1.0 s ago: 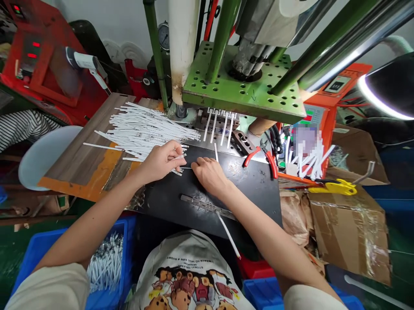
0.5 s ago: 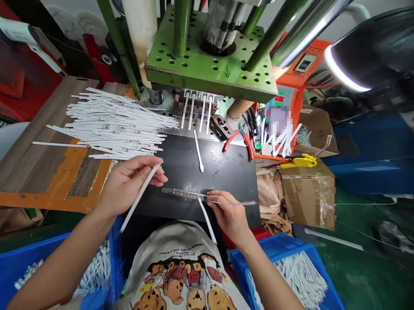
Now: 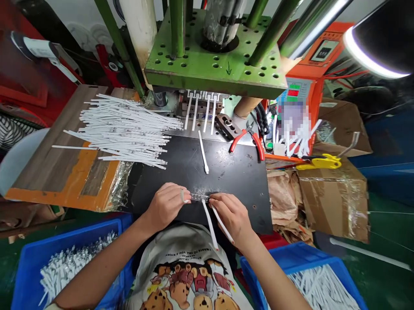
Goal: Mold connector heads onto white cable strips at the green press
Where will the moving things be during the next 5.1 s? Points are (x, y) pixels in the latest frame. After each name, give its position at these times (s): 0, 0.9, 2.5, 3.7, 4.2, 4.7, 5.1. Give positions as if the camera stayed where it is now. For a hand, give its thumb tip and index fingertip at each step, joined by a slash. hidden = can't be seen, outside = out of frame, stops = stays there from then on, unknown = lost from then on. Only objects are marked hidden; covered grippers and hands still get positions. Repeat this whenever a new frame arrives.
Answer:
slotted metal jig bar: (199, 197) (194, 197) (196, 196) (180, 131) hidden hidden hidden
white cable strip: (210, 224) (210, 224) (210, 224) (187, 164) (207, 118) (207, 120) (207, 121)
white cable strip: (182, 196) (193, 212) (193, 212) (163, 158) (195, 116) stops
white cable strip: (222, 224) (226, 218) (215, 216) (198, 164) (214, 120) (213, 125) (214, 122)
white cable strip: hidden (150, 167) (182, 210) (154, 159) (190, 116) (188, 120) (188, 119)
left hand: (190, 199)/(194, 200) (148, 161)/(158, 160) (188, 104)/(192, 97) (155, 128)/(163, 123) unknown
right hand: (216, 206)/(208, 205) (215, 204)/(206, 202) (228, 95)/(222, 95) (209, 137)/(201, 127) (225, 84)/(224, 79) (214, 94)/(209, 85) (245, 174)/(241, 163)

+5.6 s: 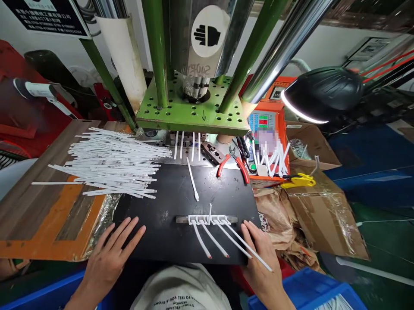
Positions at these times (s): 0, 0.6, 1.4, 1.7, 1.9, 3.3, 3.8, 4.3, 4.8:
slotted metal jig bar: (206, 220) (206, 220) (198, 222) (191, 224) (192, 227) (171, 240) (186, 232) stops
white cable strip: (201, 241) (201, 241) (201, 241) (167, 262) (169, 244) hidden hidden hidden hidden
white cable strip: (215, 241) (215, 241) (215, 241) (184, 265) (184, 245) hidden hidden hidden hidden
white cable strip: (234, 241) (234, 241) (234, 241) (204, 258) (203, 250) hidden hidden hidden hidden
white cable strip: (249, 247) (249, 247) (249, 247) (221, 263) (221, 260) hidden hidden hidden hidden
white cable strip: hidden hidden hidden hidden hidden hidden (223, 250) (204, 282) (200, 271)
white cable strip: hidden hidden hidden hidden hidden (94, 213) (162, 235) (188, 257) (186, 259)
white plastic runner: (209, 217) (209, 217) (192, 205) (265, 203) hidden hidden hidden hidden hidden
left hand: (120, 243)/(146, 227) (124, 245)/(145, 228) (168, 223)/(171, 234) (165, 229)/(171, 223) (168, 232)/(174, 220) (132, 198)/(136, 200) (174, 232)/(178, 229) (179, 235)/(183, 235) (144, 204)/(146, 207)
right hand: (246, 248)/(242, 226) (247, 252)/(240, 225) (205, 191)/(199, 195) (281, 200)/(274, 192) (292, 224)/(288, 217) (154, 184)/(154, 185) (201, 235)/(196, 236) (200, 238)/(191, 240) (149, 199)/(151, 202)

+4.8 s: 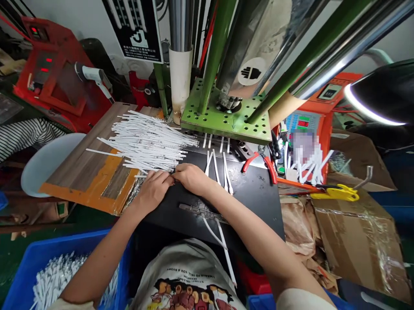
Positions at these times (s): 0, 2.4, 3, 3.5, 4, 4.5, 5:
slotted metal jig bar: hidden (217, 142) (210, 190) stops
slotted metal jig bar: (204, 214) (204, 214) (204, 214) (220, 138) hidden hidden hidden
white cable strip: (222, 145) hidden (230, 169) hidden hidden hidden hidden
white cable strip: (210, 141) hidden (209, 168) hidden hidden hidden hidden
white cable strip: (228, 146) hidden (233, 174) hidden hidden hidden hidden
white cable strip: (205, 140) hidden (203, 165) stops
white cable strip: (226, 251) (226, 251) (226, 251) (225, 197) (224, 163) (224, 139) (224, 142)
white cable strip: (214, 233) (214, 233) (214, 233) (214, 187) (214, 158) (214, 136) (215, 138)
white cable strip: hidden (192, 229) (192, 229) (199, 189) (203, 160) (207, 137) (207, 138)
white cable strip: hidden (227, 241) (227, 241) (228, 201) (229, 169) (229, 141) (231, 143)
white plastic runner: hidden (218, 140) (213, 187) stops
left hand: (173, 182)/(173, 185) (195, 150)/(199, 149) (186, 192)/(191, 192) (189, 140)/(203, 134) unknown
right hand: (176, 179)/(177, 182) (243, 158)/(237, 155) (243, 208)/(235, 202) (249, 146)/(241, 139) unknown

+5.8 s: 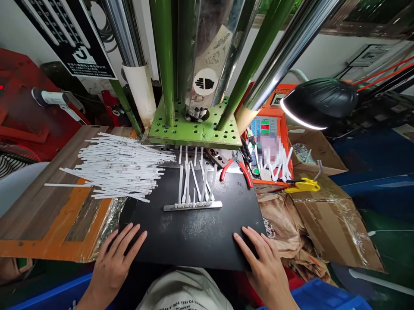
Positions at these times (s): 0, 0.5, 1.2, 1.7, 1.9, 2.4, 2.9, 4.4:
slotted metal jig bar: (193, 206) (194, 205) (196, 227) (199, 229) (190, 231) (178, 242) (178, 242) (189, 232)
white cable strip: (180, 184) (180, 184) (178, 242) (187, 247) hidden hidden hidden hidden
white plastic runner: (193, 203) (194, 202) (228, 189) hidden hidden hidden hidden hidden
left hand: (125, 247)/(146, 233) (170, 215)/(170, 203) (165, 224)/(171, 226) (178, 240)/(191, 232) (184, 238)/(191, 236) (177, 194)/(175, 196) (138, 191)/(141, 192) (185, 238)/(188, 237)
right hand: (258, 258)/(235, 234) (218, 222)/(218, 205) (241, 185)/(234, 184) (252, 229)/(243, 219) (211, 240)/(199, 236) (214, 189)/(215, 188) (154, 177)/(153, 179) (200, 235)/(194, 236)

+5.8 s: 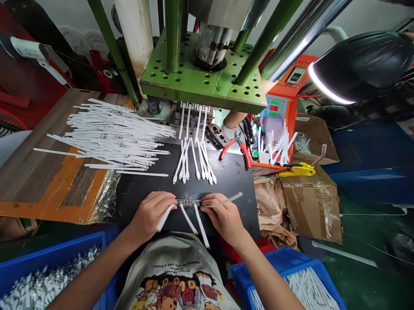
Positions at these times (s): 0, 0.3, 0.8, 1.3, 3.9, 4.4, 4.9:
slotted metal jig bar: (195, 107) (195, 107) (197, 110) (198, 113) (192, 186) stops
white cable strip: (204, 127) (204, 127) (212, 127) (218, 127) hidden hidden hidden
white cable strip: (164, 218) (174, 233) (180, 131) stops
white cable strip: (225, 201) (220, 218) (205, 134) stops
left hand: (172, 207)/(177, 206) (172, 207)/(177, 206) (174, 109)/(180, 105) (168, 118)/(175, 113) (146, 216)/(149, 194) (127, 213)/(140, 200) (126, 215)/(141, 200)

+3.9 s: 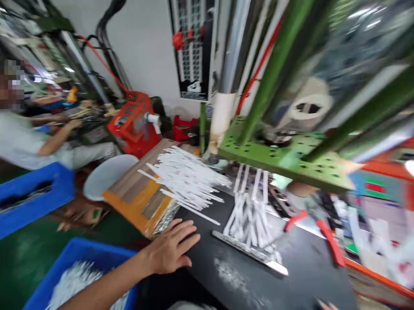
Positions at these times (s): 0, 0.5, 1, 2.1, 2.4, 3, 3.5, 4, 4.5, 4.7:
slotted metal jig bar: (250, 252) (250, 252) (250, 252) (245, 267) (245, 267) (242, 271) (242, 271) (242, 271) (242, 270) (239, 268)
white cable strip: hidden hidden hidden hidden hidden hidden hidden (193, 235) (233, 268) (239, 297)
white cable strip: hidden hidden hidden hidden hidden hidden hidden (216, 213) (269, 306) outside
white plastic runner: (252, 246) (252, 246) (252, 246) (309, 267) outside hidden hidden hidden hidden hidden
left hand: (193, 259)/(201, 235) (175, 245)/(189, 238) (174, 246)/(190, 238) (211, 246)/(216, 253) (216, 254)/(224, 246) (244, 237)/(232, 244) (210, 225)/(208, 229) (206, 217)/(211, 218) (233, 266)/(234, 270) (230, 267)/(231, 270)

